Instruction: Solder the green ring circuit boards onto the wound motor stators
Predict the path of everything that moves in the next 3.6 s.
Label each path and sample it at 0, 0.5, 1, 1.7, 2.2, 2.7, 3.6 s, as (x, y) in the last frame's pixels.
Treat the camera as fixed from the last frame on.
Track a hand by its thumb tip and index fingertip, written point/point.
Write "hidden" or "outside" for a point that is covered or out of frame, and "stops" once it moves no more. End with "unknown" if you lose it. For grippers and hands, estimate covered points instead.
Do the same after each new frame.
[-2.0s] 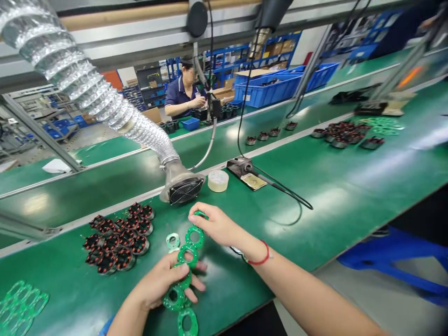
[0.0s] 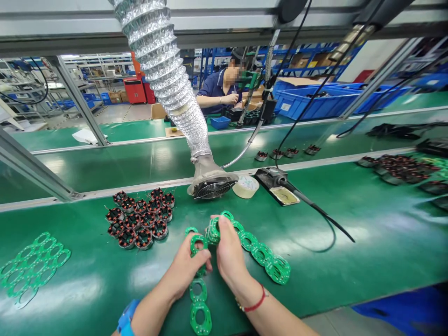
stack of green ring board strips: (199, 250) (192, 241) (184, 242) (198, 245) (195, 242) (204, 224) (201, 217)
left hand: (210, 243)/(204, 244) (204, 242)/(196, 245) (189, 244)/(185, 233) (199, 241)/(198, 252) (191, 238)/(191, 238) (188, 258)/(192, 242) (184, 253)/(176, 234)
right hand: (222, 216)/(213, 223) (202, 236)/(199, 231) (200, 215)/(202, 213) (199, 228)/(199, 230) (191, 241)/(194, 237) (199, 221)/(207, 219) (206, 214)/(210, 208)

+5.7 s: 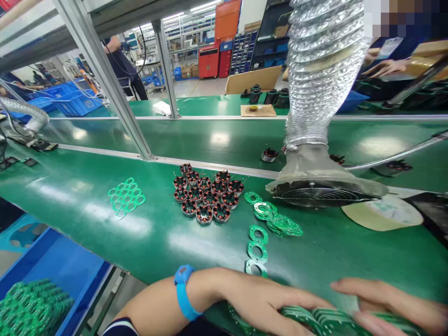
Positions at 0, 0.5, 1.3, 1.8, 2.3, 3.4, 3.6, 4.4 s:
stack of green ring board strips: (311, 322) (296, 308) (284, 305) (298, 290) (290, 279) (306, 231) (327, 238) (321, 236)
stack of green ring board strips: (256, 263) (256, 263) (256, 263) (256, 263) (256, 263) (256, 263) (256, 263) (265, 279)
left hand: outside (310, 331)/outside outside/(309, 314) (327, 312)/(318, 311) (298, 296)/(292, 280) (317, 265)/(308, 254) (315, 244)/(316, 227) (268, 321)/(266, 291)

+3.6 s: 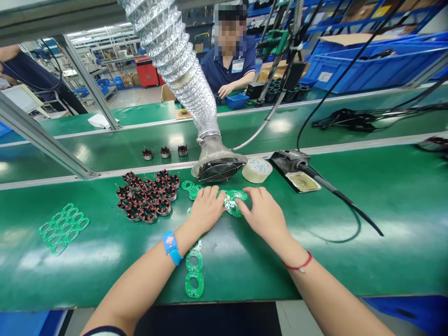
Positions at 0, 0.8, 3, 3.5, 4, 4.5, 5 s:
stack of green ring board strips: (194, 259) (191, 247) hidden (229, 209) (228, 208) (224, 216) (209, 233)
bunch of wound motor stators: (157, 153) (157, 153) (178, 148) (173, 148) (165, 150) (151, 171) (152, 170)
left hand: (223, 207)/(222, 195) (202, 278)/(200, 256) (170, 152)/(183, 146) (166, 156)/(176, 155) (158, 154)/(167, 155) (145, 176)/(152, 170) (220, 228)/(215, 234)
right hand: (237, 199)/(242, 193) (187, 205)/(191, 209) unknown

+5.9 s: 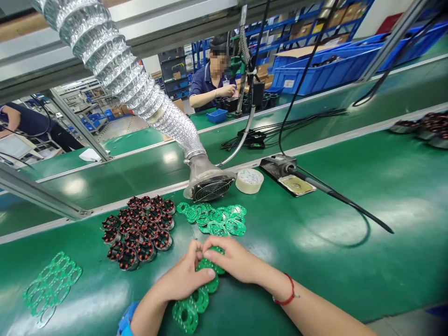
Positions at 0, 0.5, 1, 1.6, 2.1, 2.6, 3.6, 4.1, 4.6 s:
soldering iron: (302, 175) (302, 175) (302, 175) (302, 175) (302, 175) (302, 175) (302, 175) (314, 182) (266, 261)
wound motor stator: hidden hidden hidden hidden hidden hidden hidden (181, 279) (211, 303)
stack of green ring board strips: (199, 291) (196, 273) (200, 263) (214, 236) (207, 227) (207, 257) hidden hidden hidden
left hand: (216, 271)/(208, 259) (206, 254)/(206, 260) (207, 254)/(205, 252) (220, 255)/(209, 238) (217, 231)/(196, 218) (209, 264)/(207, 275) (200, 243)/(193, 233) (185, 288)/(186, 276) (216, 322)/(210, 285)
right hand: (204, 254)/(207, 255) (218, 217)/(214, 226) (208, 230)/(206, 240) unknown

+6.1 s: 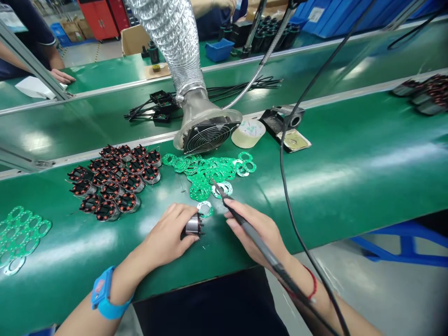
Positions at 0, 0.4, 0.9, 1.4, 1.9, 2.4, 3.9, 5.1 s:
soldering iron: (252, 233) (269, 227) (270, 229) (262, 232) (255, 228) (222, 236) (226, 230) (208, 226)
wound motor stator: (193, 224) (195, 222) (196, 222) (195, 221) (199, 226) (196, 222) (202, 220) (193, 218)
green ring circuit board: (204, 208) (204, 208) (204, 208) (204, 208) (214, 211) (209, 226) (204, 218) (194, 214)
left hand: (196, 234)/(200, 214) (199, 233)/(203, 211) (200, 231)/(203, 209) (200, 231)/(203, 210) (204, 240)/(201, 211) (196, 233)/(202, 212) (205, 225)/(208, 209) (188, 213)/(186, 210)
right hand: (230, 218)/(222, 204) (243, 220)/(241, 221) (242, 222)/(239, 221) (240, 224)/(235, 209) (226, 213)/(231, 198) (203, 234)/(205, 209) (214, 221)/(211, 205) (195, 225)/(191, 203)

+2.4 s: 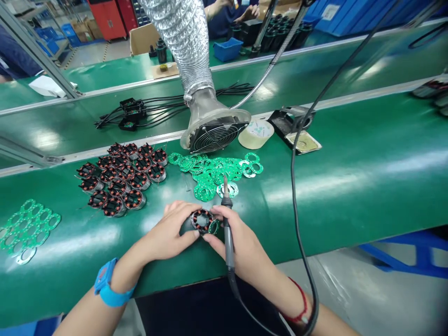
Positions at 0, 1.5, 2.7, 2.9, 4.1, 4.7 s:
soldering iron: (228, 235) (232, 230) (216, 226) (218, 230) (237, 220) (253, 218)
wound motor stator: (202, 221) (208, 220) (199, 216) (200, 217) (196, 213) (197, 213)
green ring circuit board: (214, 226) (209, 217) (199, 214) (201, 215) (197, 211) (197, 211)
left hand: (201, 232)/(208, 212) (210, 224)/(214, 208) (194, 211)/(192, 209) (196, 213)/(196, 217) (183, 204)/(186, 210) (184, 203)/(186, 209)
right hand: (208, 233)/(211, 209) (219, 221)/(217, 204) (200, 223)/(198, 202) (204, 226)/(197, 209) (221, 216)/(218, 198) (227, 215)/(221, 205)

